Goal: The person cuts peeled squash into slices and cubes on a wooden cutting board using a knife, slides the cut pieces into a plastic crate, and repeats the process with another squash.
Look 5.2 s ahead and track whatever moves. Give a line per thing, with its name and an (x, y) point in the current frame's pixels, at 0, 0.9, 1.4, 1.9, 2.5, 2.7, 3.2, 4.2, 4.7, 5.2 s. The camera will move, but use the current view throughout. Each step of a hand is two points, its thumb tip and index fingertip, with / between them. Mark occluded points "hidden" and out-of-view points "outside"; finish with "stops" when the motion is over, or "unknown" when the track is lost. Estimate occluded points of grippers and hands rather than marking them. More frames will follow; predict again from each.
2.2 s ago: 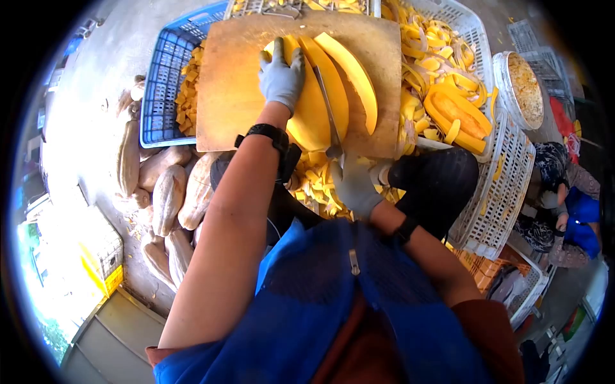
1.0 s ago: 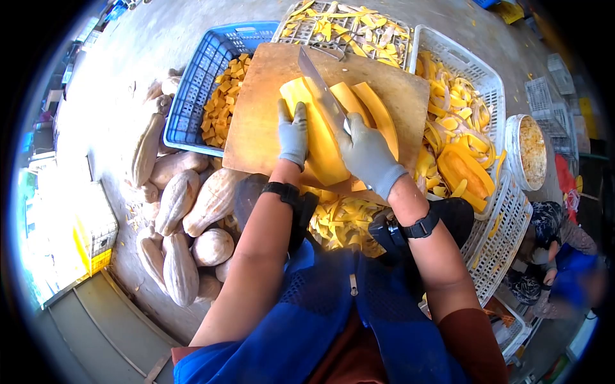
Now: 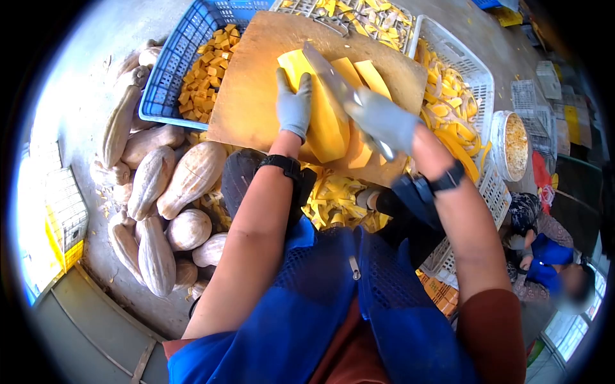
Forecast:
steel cleaver knife: (332, 79) (315, 72) (299, 76) (295, 74) (320, 113) (327, 137) (327, 134) (290, 25) (267, 71) (282, 43)
peeled squash half: (315, 106) (310, 109) (308, 109) (307, 112) (304, 113) (305, 117) (300, 116) (265, 75) (250, 86) (260, 80)
left hand: (307, 76)/(282, 70) (293, 88)/(270, 79) (295, 88)/(271, 81) (299, 93)/(273, 83) (300, 90)/(284, 73) (301, 93)/(287, 76) (299, 96)/(284, 81) (250, 101)/(258, 59) (247, 100)/(245, 72) (261, 99)/(246, 61)
right hand: (344, 109)/(351, 113) (335, 119)/(347, 110) (316, 102)/(327, 104) (310, 104)/(320, 104) (330, 139)/(340, 139) (338, 170)/(350, 167) (332, 181)/(338, 175) (304, 82)/(314, 77) (284, 106)/(295, 101) (300, 91)/(313, 85)

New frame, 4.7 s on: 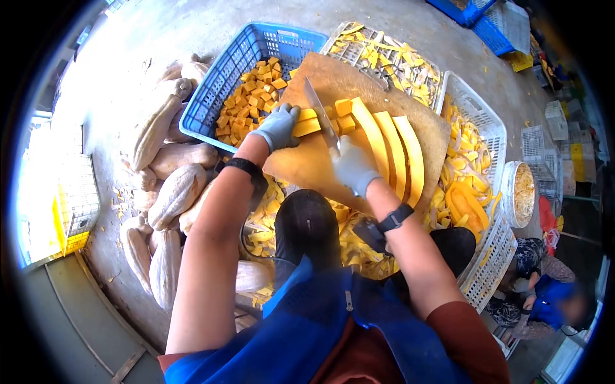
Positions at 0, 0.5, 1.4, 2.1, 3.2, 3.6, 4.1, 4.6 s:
steel cleaver knife: (321, 115) (346, 95) (305, 109) (281, 130) (372, 148) (386, 103) (351, 127) (338, 126)
peeled squash half: (300, 125) (313, 122) (291, 135) (278, 144) (276, 70) hidden hidden hidden
long squash slice: (372, 136) (372, 136) (372, 136) (372, 136) (372, 136) (345, 128) (323, 144) (315, 145)
left hand: (296, 138)/(297, 111) (312, 140)/(303, 102) (282, 162)/(267, 140) (277, 161)/(268, 150) (311, 101)/(315, 78) (324, 155)/(331, 122) (293, 158)/(296, 136) (291, 155)/(294, 139)
right hand: (333, 150)/(342, 147) (356, 141)/(366, 137) (323, 156)/(333, 152) (305, 168)/(316, 163) (373, 186)/(376, 185) (393, 154)/(399, 148) (364, 162)/(370, 161) (348, 174)/(355, 173)

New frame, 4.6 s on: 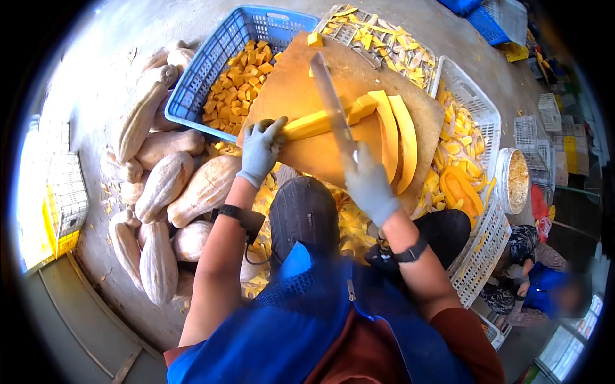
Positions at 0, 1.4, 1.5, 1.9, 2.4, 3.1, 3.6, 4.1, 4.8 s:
steel cleaver knife: (332, 106) (361, 124) (341, 103) (324, 63) (413, 167) (395, 83) (358, 94) (348, 101) (320, 107)
long squash slice: (307, 126) (333, 104) (317, 81) hidden hidden hidden hidden hidden hidden
pair of curved squash slices: (400, 140) (400, 140) (400, 140) (400, 140) (397, 143) (354, 108) (337, 114) (326, 118) (305, 127)
left hand: (281, 137)/(285, 120) (328, 146)/(345, 140) (312, 125)/(329, 118) (298, 105)/(309, 94) (375, 143)/(371, 104) (330, 137)/(340, 93) (318, 138)/(314, 104) (316, 140)/(310, 106) (302, 146)/(289, 118)
right hand: (343, 155)/(350, 154) (352, 155)/(358, 151) (334, 133)/(339, 131) (328, 75)/(327, 77) (413, 200)/(416, 197) (416, 133)/(421, 126) (380, 126)/(384, 128) (364, 133)/(371, 134) (338, 142)/(346, 142)

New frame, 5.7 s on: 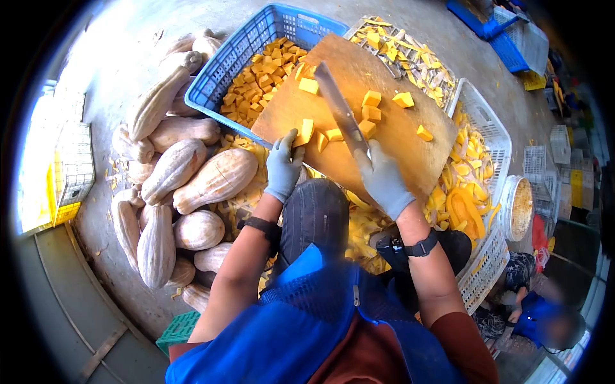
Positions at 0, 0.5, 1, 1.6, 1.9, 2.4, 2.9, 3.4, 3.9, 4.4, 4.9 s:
steel cleaver knife: (341, 110) (388, 116) (389, 116) (369, 104) (387, 138) (404, 164) stops
hollowed peeled squash half: (465, 212) (465, 212) (465, 212) (465, 212) (465, 212) (465, 212) (462, 209) (483, 212) (421, 266) (352, 174) (360, 139)
pair of curved squash slices: (309, 134) (345, 130) (357, 105) hidden hidden hidden hidden hidden hidden hidden hidden
left hand: (301, 148)/(295, 131) (331, 161)/(335, 136) (345, 149)/(358, 140) (293, 108)/(274, 89) (293, 128)/(274, 108) (266, 148)/(262, 133) (263, 202)/(258, 188) (414, 192)/(425, 162) (396, 273)/(396, 243) (327, 198)/(332, 174) (340, 167)/(353, 158)
right hand: (355, 152)/(362, 152) (390, 163)/(390, 161) (384, 141)/(388, 140) (369, 144)/(378, 123) (386, 187)/(393, 164) (458, 203)/(458, 202) (451, 234)/(457, 224) (486, 231)/(490, 217) (445, 288)/(431, 259) (344, 156)/(347, 135) (396, 208)/(408, 191)

